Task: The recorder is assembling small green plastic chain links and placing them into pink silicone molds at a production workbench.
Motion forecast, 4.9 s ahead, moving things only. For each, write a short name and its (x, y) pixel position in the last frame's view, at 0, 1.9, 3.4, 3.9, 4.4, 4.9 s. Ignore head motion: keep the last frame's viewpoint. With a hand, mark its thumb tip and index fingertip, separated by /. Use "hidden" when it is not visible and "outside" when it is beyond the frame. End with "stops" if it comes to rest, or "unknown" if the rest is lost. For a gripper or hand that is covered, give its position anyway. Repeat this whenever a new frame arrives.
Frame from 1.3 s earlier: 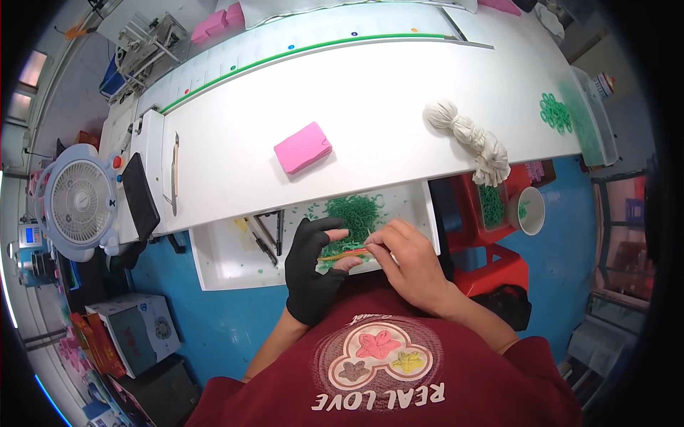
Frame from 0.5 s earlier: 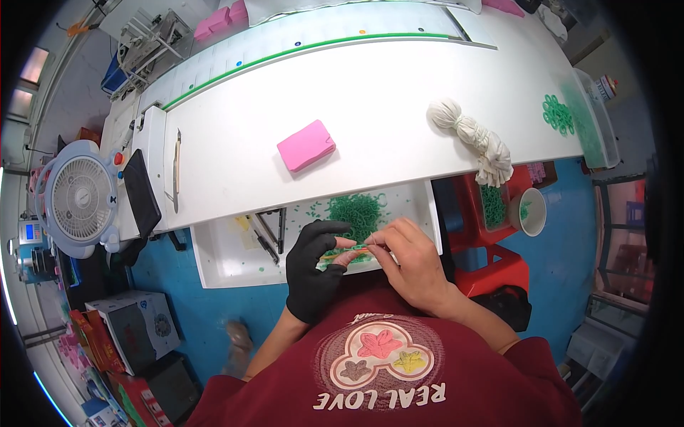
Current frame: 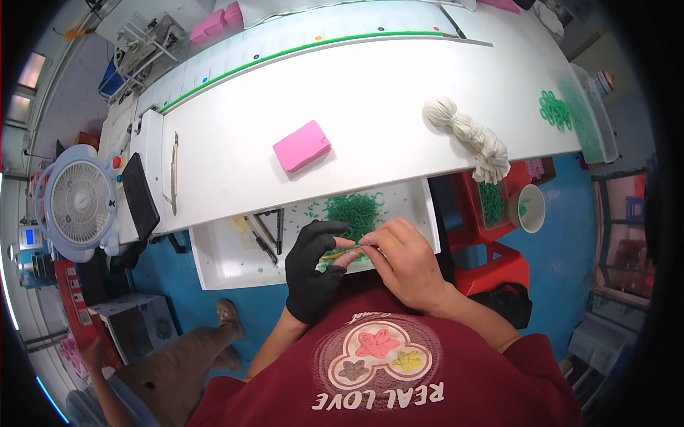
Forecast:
pink silicone mold: (301, 147) (301, 147) (314, 151) (385, 181) (376, 173) (332, 205)
green plastic sprig: (351, 249) (410, 129) hidden hidden hidden hidden
left hand: (354, 255)/(349, 243) (345, 237)/(331, 223) (337, 162)/(305, 131) (401, 197)/(368, 156) (306, 170)/(377, 144) (264, 218)/(339, 187)
right hand: (370, 250)/(371, 243) (435, 137)/(443, 133) (248, 117)/(235, 110) (399, 155)/(391, 165) (404, 158)/(399, 154) (374, 187)/(372, 181)

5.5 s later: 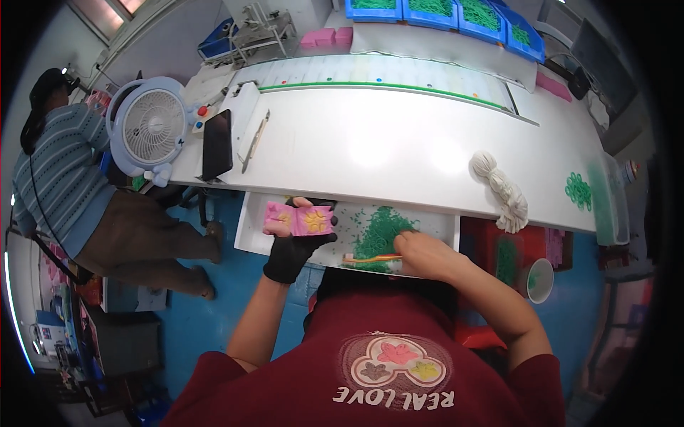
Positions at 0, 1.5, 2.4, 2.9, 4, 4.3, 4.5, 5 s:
pink silicone mold: (299, 220) (346, 224) (348, 236) (316, 228) (339, 248) (338, 259) (342, 251) (316, 242)
orange toothbrush: (376, 258) (402, 217) (370, 232) (376, 236) hidden hidden hidden hidden
left hand: (275, 219)/(306, 203) (309, 209)/(368, 208) (334, 236)/(369, 234) (317, 230)/(341, 235) (344, 247)/(351, 233) (348, 250)/(340, 264) (353, 248)/(350, 255) (316, 241)/(318, 222)
right hand: (404, 258)/(403, 251) (417, 235)/(431, 238) (391, 229)/(394, 224) (403, 236)/(405, 228) (400, 248)/(400, 240) stops

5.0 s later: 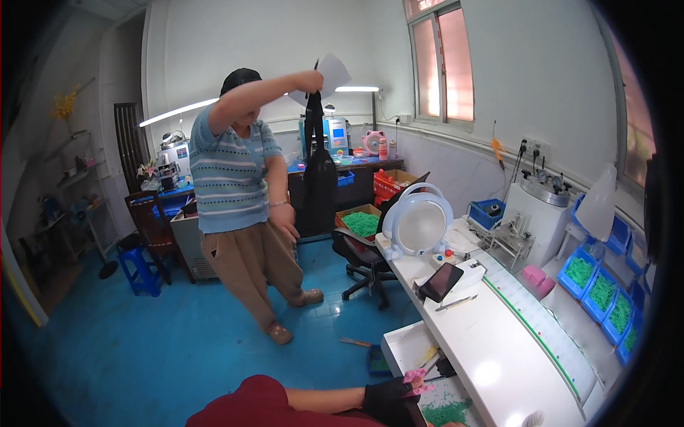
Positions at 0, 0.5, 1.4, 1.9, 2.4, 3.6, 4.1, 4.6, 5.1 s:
pink silicone mold: (416, 382) (412, 384) (412, 387) (402, 380) (394, 394) (450, 406) (443, 396) (450, 398) (452, 400)
left hand: (417, 381)/(426, 376) (415, 393)/(420, 376) (404, 406)/(426, 389) (408, 389)/(410, 373) (396, 403)/(397, 411) (444, 418)/(454, 396) (443, 395)/(450, 390) (449, 398)/(452, 389) (450, 402)/(456, 394)
right hand: outside outside outside outside/(456, 426) outside (463, 408)/(459, 406) (444, 401)/(446, 402) (450, 406)/(455, 403) (452, 407)/(457, 404)

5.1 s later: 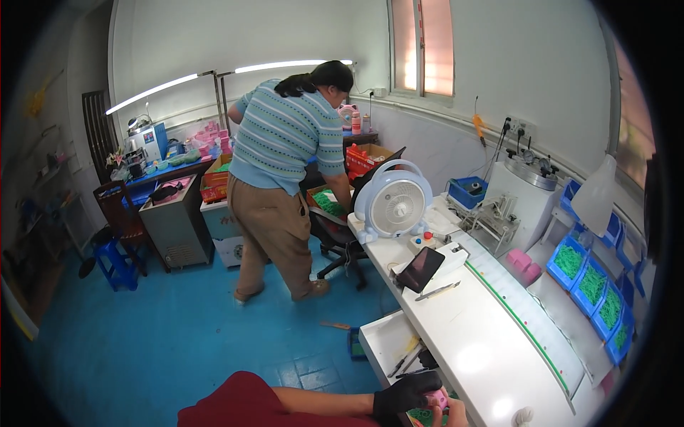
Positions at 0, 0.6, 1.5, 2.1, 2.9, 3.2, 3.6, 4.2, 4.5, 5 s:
pink silicone mold: (437, 399) (444, 405) (435, 404) (437, 412) (530, 383) (550, 333) (554, 327) (538, 311) (533, 301) (545, 294)
left hand: (435, 401)/(442, 392) (444, 403)/(448, 400) (438, 407)/(442, 404) (437, 415)/(443, 411) (491, 401)/(523, 380) (527, 347)/(539, 331) (533, 344)/(549, 317) (519, 320)/(533, 299) (518, 306)/(529, 287) (567, 359)/(576, 352)
right hand: (438, 407)/(443, 403) (437, 413)/(446, 408) (431, 415)/(438, 413) (430, 421)/(437, 420) (503, 410)/(504, 406) (495, 412)/(499, 408) (488, 415)/(494, 413) (491, 411)/(494, 411) (503, 418)/(508, 414) unknown

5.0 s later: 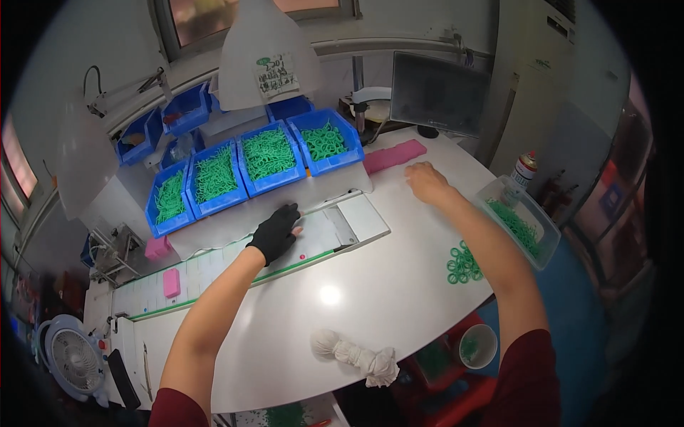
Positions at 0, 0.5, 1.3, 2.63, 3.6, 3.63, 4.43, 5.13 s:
row of pink silicone molds: (389, 157) (372, 163) (387, 192) (281, 314) (226, 347) stops
pink silicone mold: (416, 147) (408, 150) (428, 174) (379, 257) (338, 291) (337, 292) (256, 422) (260, 416)
left hand: (298, 231)/(299, 213) (326, 196)/(314, 182) (360, 225)/(342, 216) (234, 349)/(210, 328) (224, 394)/(216, 389) (228, 398)/(221, 394) (275, 421)/(262, 397) (272, 411)/(269, 400)
right hand: (410, 181)/(409, 176) (401, 150)/(411, 140) (420, 159)/(430, 152) (384, 240)/(389, 237) (349, 300)/(338, 261) (347, 303)/(338, 262) (277, 403)/(269, 393) (276, 405)/(271, 395)

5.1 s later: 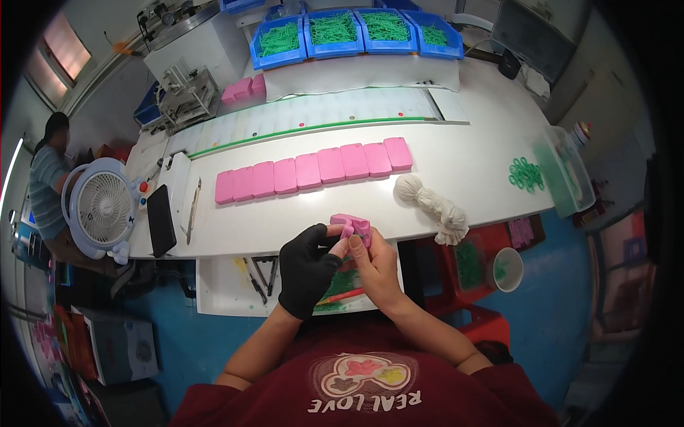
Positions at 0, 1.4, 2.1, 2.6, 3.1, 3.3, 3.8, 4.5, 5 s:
pink silicone mold: (352, 230) (329, 264) (312, 256) (311, 251) (315, 254) (315, 253) (316, 251) (306, 217) (296, 221)
green plastic sprig: hidden (335, 264) (329, 264) (326, 253) (329, 253) (329, 252) (332, 249) (338, 245) (333, 254)
left hand: (347, 243)/(346, 230) (338, 283)/(317, 246) (290, 264)/(324, 235) (298, 267)/(322, 235) (323, 273)/(326, 236) (317, 272)/(325, 235) (337, 269)/(323, 230) (334, 260)/(313, 221) (331, 262)/(331, 250)
right hand: (354, 236)/(345, 230) (340, 263)/(340, 266) (342, 256)/(341, 253) (338, 257)/(334, 259) (340, 256)/(336, 259) (339, 255)/(335, 257) (339, 257)/(334, 256) (353, 248)/(354, 245) (347, 257)/(348, 252)

